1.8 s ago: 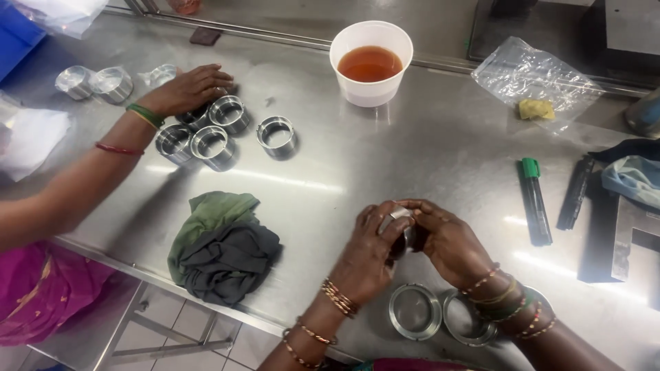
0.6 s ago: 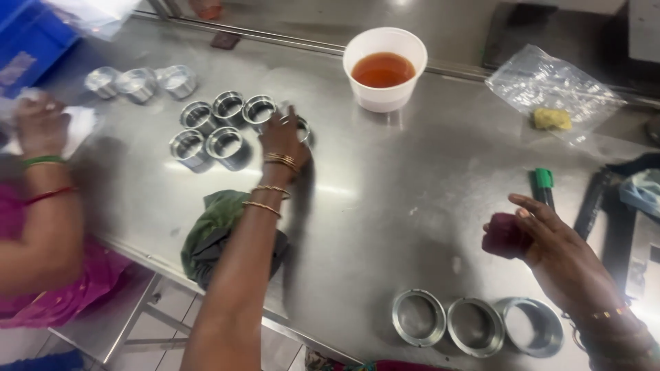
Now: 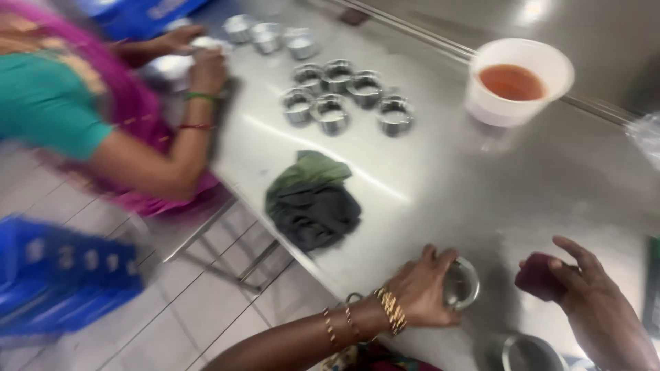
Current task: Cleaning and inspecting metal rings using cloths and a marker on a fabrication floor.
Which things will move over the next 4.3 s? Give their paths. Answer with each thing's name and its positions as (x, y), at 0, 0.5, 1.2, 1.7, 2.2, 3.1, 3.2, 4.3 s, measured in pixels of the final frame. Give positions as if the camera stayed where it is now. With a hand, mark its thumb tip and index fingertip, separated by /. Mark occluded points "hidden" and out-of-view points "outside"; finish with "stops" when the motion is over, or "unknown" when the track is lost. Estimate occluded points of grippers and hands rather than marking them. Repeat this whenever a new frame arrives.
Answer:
maroon scouring pad: (540, 276) (487, 286) outside (590, 317) (506, 331) outside outside (510, 299)
steel ring: (457, 283) (485, 291) (416, 185) (405, 172) stops
steel ring: (531, 356) (531, 356) (531, 356) (548, 342) (528, 327) (428, 154) stops
steel ring: outside outside outside outside outside outside outside (539, 302)
left hand: (450, 327)/(451, 262) (477, 262)/(459, 269) (420, 218)/(420, 165) outside/(530, 311) (514, 307)/(487, 288) outside outside (551, 334)/(541, 276)
right hand: (560, 281)/(538, 266) (510, 255)/(488, 248) outside (614, 320)/(603, 293) (553, 299)/(520, 277) outside outside (572, 289)/(539, 270)

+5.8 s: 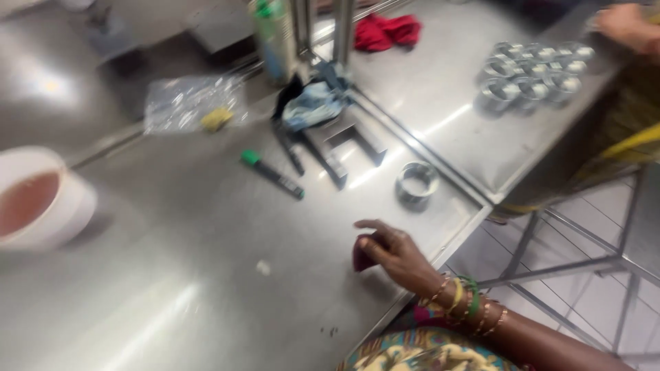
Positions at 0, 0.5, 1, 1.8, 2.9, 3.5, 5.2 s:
maroon scouring pad: (364, 254) (285, 218) (178, 148) stops
green and black cloth bundle: hidden outside outside outside outside outside (277, 337)
right hand: (365, 244)/(355, 232) (253, 245)/(244, 226) outside outside outside outside outside/(268, 349)

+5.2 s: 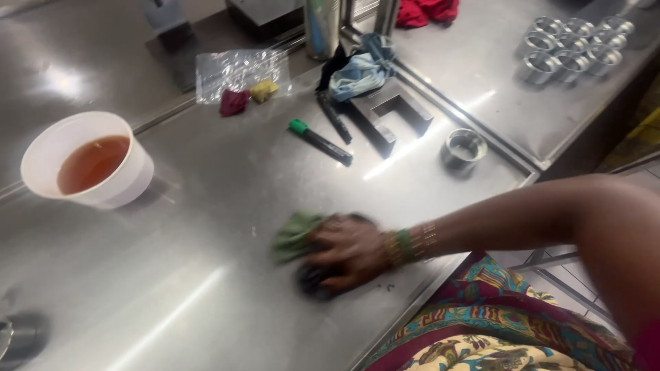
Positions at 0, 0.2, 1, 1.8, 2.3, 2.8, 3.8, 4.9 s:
green and black cloth bundle: (318, 253) (242, 300) hidden (227, 322) stops
steel ring: (463, 150) (463, 150) (463, 150) (416, 138) (402, 108) (438, 136) (303, 182) (303, 182)
steel ring: (538, 68) (538, 68) (538, 68) (545, 63) (548, 60) (499, 106) (408, 110) (309, 167)
steel ring: (570, 65) (570, 65) (570, 65) (570, 65) (570, 65) (570, 65) (570, 65) (421, 135)
right hand: (329, 291)/(309, 266) (221, 350)/(204, 312) (560, 72)/(578, 45) (537, 74)/(546, 64) (539, 71)/(549, 62) (516, 118)/(513, 111) (460, 95)/(456, 77) (440, 151)/(434, 149)

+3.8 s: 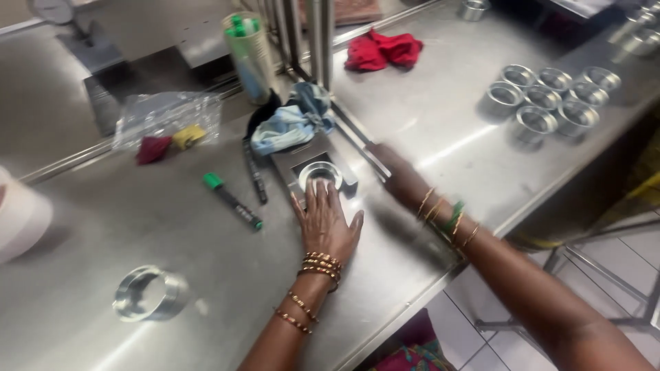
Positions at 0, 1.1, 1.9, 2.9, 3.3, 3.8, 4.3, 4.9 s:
steel ring: (321, 178) (196, 245) (149, 244) stops
steel ring: (534, 124) (350, 197) (328, 174) (231, 280) (147, 328) (137, 320) stops
steel ring: hidden hidden (552, 120) (348, 202) (329, 185) (330, 164) (351, 161) (344, 167)
steel ring: hidden hidden (523, 74) (523, 74) (523, 74) (523, 74) (523, 74) (500, 71)
steel ring: hidden hidden hidden hidden hidden (543, 88) (543, 88) (513, 94)
steel ring: hidden hidden hidden hidden hidden (582, 98) (569, 103) (559, 108)
steel ring: hidden hidden hidden hidden hidden (556, 67) (556, 67) (532, 70)
steel ring: hidden hidden hidden hidden hidden (595, 76) (581, 78) (570, 79)
left hand: (359, 212)/(328, 180) (228, 255)/(213, 241) (354, 210)/(314, 173) (277, 301)/(235, 285) (251, 299)/(189, 275) (354, 196)/(335, 170) (367, 200)/(346, 177) (358, 206)/(337, 183)
right hand: (380, 163)/(376, 144) (347, 228)/(344, 224) (417, 145)/(417, 130) (351, 223)/(353, 221) (327, 203)/(331, 198) (421, 141)/(421, 117) (549, 62)/(585, 56) (500, 75)/(530, 74)

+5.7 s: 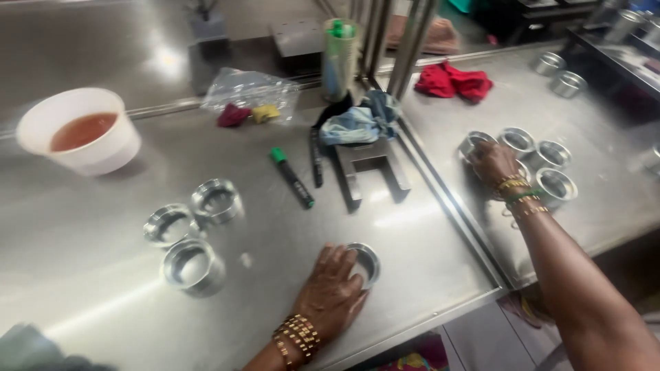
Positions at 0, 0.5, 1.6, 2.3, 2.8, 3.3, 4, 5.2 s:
steel ring: (358, 265) (222, 231) stops
steel ring: (476, 147) (383, 214) (382, 185) (258, 287) (180, 317) stops
steel ring: (516, 173) (516, 173) (501, 186) (393, 213) (378, 190) (382, 189) (257, 279) (239, 273)
steel ring: (555, 188) (555, 188) (555, 188) (555, 188) (555, 188) (567, 191) (385, 212) (391, 204)
steel ring: (517, 142) (517, 142) (517, 142) (517, 142) (517, 142) (517, 142) (517, 142) (504, 166)
left hand: (366, 296)/(352, 288) (243, 258)/(224, 236) (395, 230)/(381, 190) (288, 311)/(271, 281) (359, 261)/(341, 229) (410, 220)/(394, 202) (279, 298)/(256, 282) (408, 222)/(397, 217)
right hand: (470, 155)/(473, 153) (391, 240)/(387, 236) (488, 204)/(497, 195) (389, 241)/(388, 237) (371, 211)/(374, 207) (538, 198)/(554, 189) (380, 239)/(380, 236) (489, 174)/(497, 173)

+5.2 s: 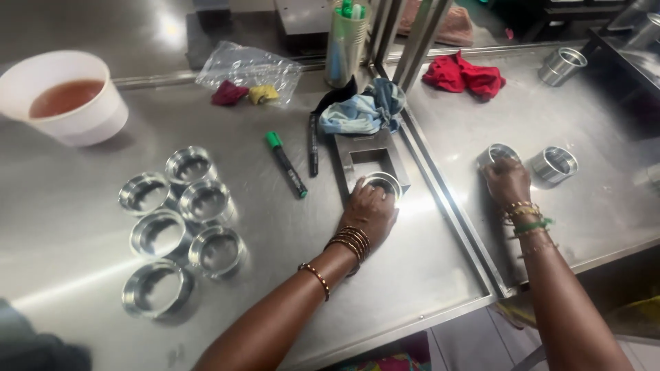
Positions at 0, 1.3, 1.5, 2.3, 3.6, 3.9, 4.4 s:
steel ring: (379, 190) (212, 169) (226, 160) (265, 160) (211, 173) stops
steel ring: (500, 160) (369, 171) (376, 167) (369, 172) (376, 177) (385, 221) (271, 195)
steel ring: (555, 164) (555, 164) (555, 164) (546, 169) (500, 194) (506, 196) (370, 212)
left hand: (396, 209)/(386, 204) (258, 176)/(256, 165) (257, 177)/(247, 168) (282, 178)/(250, 151) (394, 196)/(386, 189) (395, 245)/(391, 233) (280, 218)/(274, 203)
right hand: (484, 167)/(492, 167) (361, 199)/(364, 193) (367, 196)/(369, 194) (525, 177)/(531, 180) (480, 202)/(489, 201) (493, 203)/(501, 206) (368, 234)/(367, 227)

